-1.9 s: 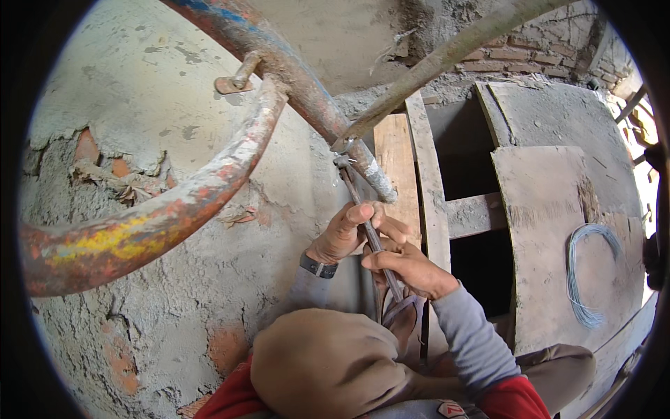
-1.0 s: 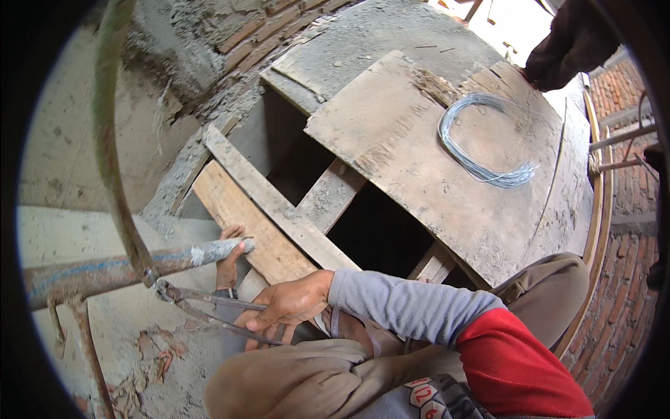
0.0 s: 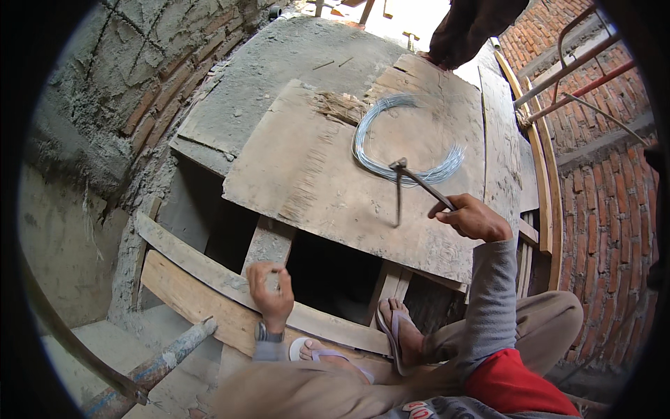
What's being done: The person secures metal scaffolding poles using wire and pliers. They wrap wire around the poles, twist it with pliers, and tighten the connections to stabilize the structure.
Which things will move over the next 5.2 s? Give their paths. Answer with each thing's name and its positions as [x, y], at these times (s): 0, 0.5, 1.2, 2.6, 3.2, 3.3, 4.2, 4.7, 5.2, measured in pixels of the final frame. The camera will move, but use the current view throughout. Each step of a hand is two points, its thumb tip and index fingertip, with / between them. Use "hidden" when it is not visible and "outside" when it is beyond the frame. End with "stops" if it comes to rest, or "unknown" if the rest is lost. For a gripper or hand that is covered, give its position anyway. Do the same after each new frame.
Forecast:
long-handled steel pliers: [417, 183] [465, 219] [466, 220] [459, 215] [381, 235] [368, 232] [369, 217] [348, 199] [332, 209]
coiled bundle of silver wire: [368, 162] [369, 165] [360, 169] [368, 197] stops
short piece of tie wire: hidden hidden hidden [343, 242] [346, 243] [347, 245] [344, 216] [332, 236] [240, 318]
left hand: [284, 272]/[277, 268] [365, 182]/[371, 159] [370, 211]/[368, 190] [334, 228]/[337, 213] [346, 241]/[343, 225] [349, 241]/[347, 226] [337, 229]/[337, 220] [330, 242]/[332, 239] [240, 323]/[243, 319]
right hand: [438, 216]/[436, 219] [442, 234]/[454, 228] [365, 171]/[369, 165] [456, 227]/[465, 219] [378, 237]/[379, 233] [366, 233]/[365, 230] [360, 226]/[369, 239] [348, 210]/[361, 204] [254, 312]/[262, 316]

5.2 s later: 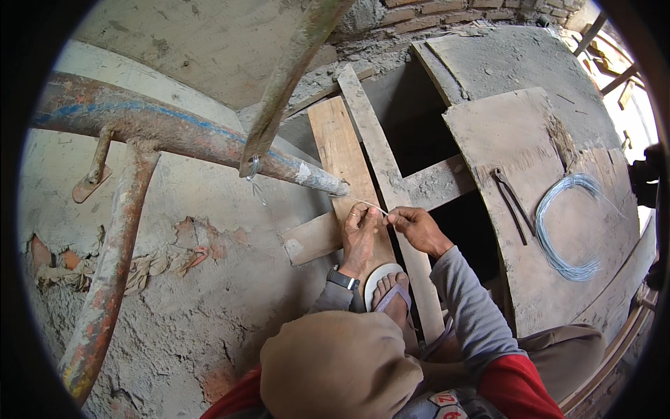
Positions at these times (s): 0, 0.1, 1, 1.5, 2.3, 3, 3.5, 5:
long-handled steel pliers: [513, 202] [513, 202] [513, 202] [513, 202] [513, 202] [513, 202] [509, 192] [369, 197]
short piece of tie wire: [375, 206] [389, 179] [347, 182] [353, 202] [351, 191] [347, 192] [353, 189] [348, 192]
left hand: [373, 209]/[375, 209] [343, 208]/[345, 206] [321, 205]/[325, 204] [352, 192]/[356, 192] [339, 197]/[345, 200] [340, 197]/[335, 177] stops
right hand: [393, 213]/[392, 222] [399, 185]/[398, 191] [352, 185]/[351, 182] [352, 207]/[351, 208] [360, 188]/[361, 187] [352, 184]/[346, 199] [508, 206]/[514, 204] [375, 213]/[389, 201]

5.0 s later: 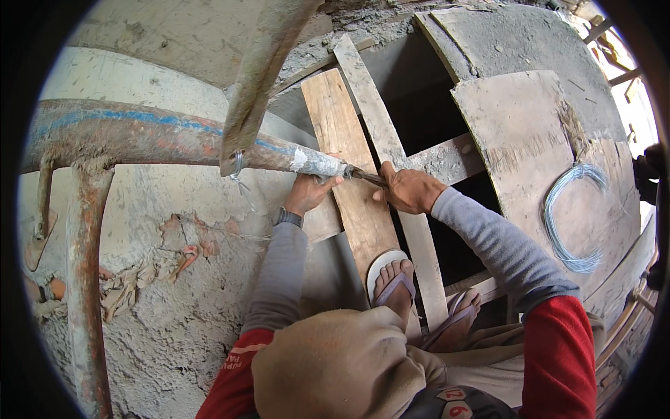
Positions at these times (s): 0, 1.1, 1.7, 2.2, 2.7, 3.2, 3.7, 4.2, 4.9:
long-handled steel pliers: [372, 179] [375, 190] [378, 194] [378, 187] [377, 188] [374, 195] [414, 223] [564, 256] [567, 298]
left hand: [341, 179]/[336, 157] [339, 177]/[338, 158] [340, 178]/[338, 160] [347, 180]/[339, 156] [349, 180]/[339, 157] [337, 177]/[336, 156] [334, 177]/[321, 168] [303, 186]/[297, 179] [128, 232]/[133, 199]
right hand: [377, 197]/[393, 183] [385, 217]/[404, 209] [389, 222]/[407, 208] [402, 213]/[404, 192] [396, 216]/[400, 193] [395, 229]/[391, 225] [440, 252]/[415, 246] [570, 285]/[562, 283] [532, 219]/[537, 217]

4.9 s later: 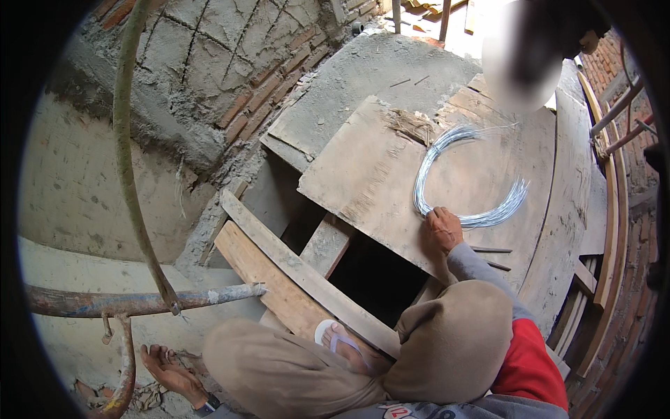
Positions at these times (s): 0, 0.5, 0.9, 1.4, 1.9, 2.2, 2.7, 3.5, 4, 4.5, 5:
long-handled steel pliers: [484, 255] [484, 255] [484, 255] [467, 242] hidden hidden hidden hidden hidden hidden hidden
long strand of tie wire: [429, 217] [389, 252] [351, 281] [336, 171] [272, 305] hidden hidden hidden hidden hidden hidden
left hand: [145, 359]/[143, 343] [255, 304]/[252, 292] [295, 188]/[289, 183] [343, 167]/[355, 164] [253, 252]/[283, 247] unknown
right hand: [426, 222]/[429, 217] [373, 248]/[378, 243] [381, 296]/[381, 284] [470, 247]/[478, 238] unknown

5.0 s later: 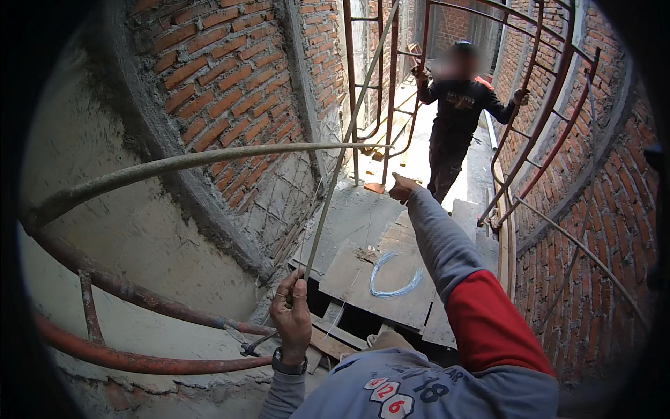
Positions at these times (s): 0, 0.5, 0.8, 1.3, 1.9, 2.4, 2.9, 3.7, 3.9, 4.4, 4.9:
long strand of tie wire: [301, 267] [347, 312] [353, 316] [324, 256] [324, 314] [327, 334] [322, 319] [294, 304] [291, 301] [280, 297] [109, 189]
metal brace rod with flattened eyelet end: [215, 156] [215, 156] [215, 156] [215, 156] [215, 156] [215, 156] [215, 156] [215, 156] [215, 156] [215, 156] [150, 174]
left hand: [297, 284]/[300, 273] [290, 301]/[294, 297] [282, 292]/[289, 286] [292, 293]/[305, 285] [268, 283]/[280, 278] [255, 303]/[268, 299] [256, 289]/[272, 296] [137, 254]/[148, 261] [118, 258]/[132, 262] [119, 302]/[153, 284] unknown
right hand: [390, 187]/[393, 188] [369, 256]/[354, 267] [389, 254]/[387, 273] [384, 277]/[388, 299] [342, 331]/[361, 340] [347, 337]/[369, 346] [324, 328]/[331, 315] [363, 339]/[369, 342] [356, 328]/[368, 332] [331, 309]/[337, 299] [200, 191]/[171, 175]

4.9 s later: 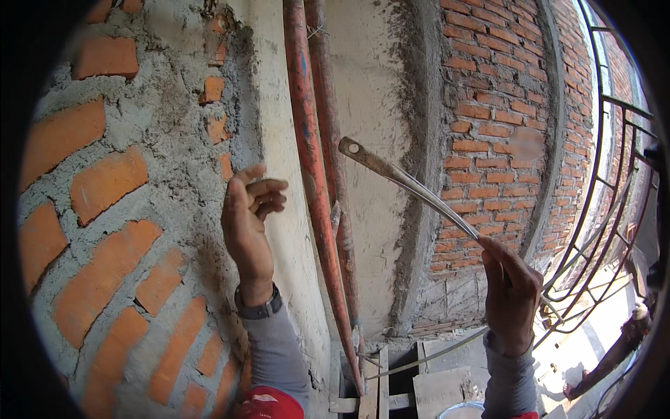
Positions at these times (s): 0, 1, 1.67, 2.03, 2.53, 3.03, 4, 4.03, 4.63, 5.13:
long strand of tie wire: [445, 207] [413, 179] [395, 162] [438, 184] [336, 139] [364, 129] [354, 131] [354, 132] [354, 133] [354, 126]
metal brace rod with flattened eyelet end: [450, 215] [437, 199] [446, 205] [456, 217] [368, 153] [413, 178] stops
left hand: [239, 188]/[270, 171] [380, 163]/[321, 125] [373, 161]/[329, 130] [310, 138]/[329, 135] [310, 134]/[325, 138] [347, 149]/[350, 146] [346, 120]/[355, 119] [345, 116]/[357, 118] [330, 126]/[349, 126] [323, 127]/[337, 128]
right hand: [487, 255]/[484, 237] [437, 219]/[431, 192] [418, 198]/[423, 197] [361, 158]/[369, 161] [362, 144]/[374, 141] [369, 127]/[380, 129] [357, 123]/[367, 119] [357, 122]/[368, 118] [365, 126]/[377, 134] [364, 125]/[375, 125]

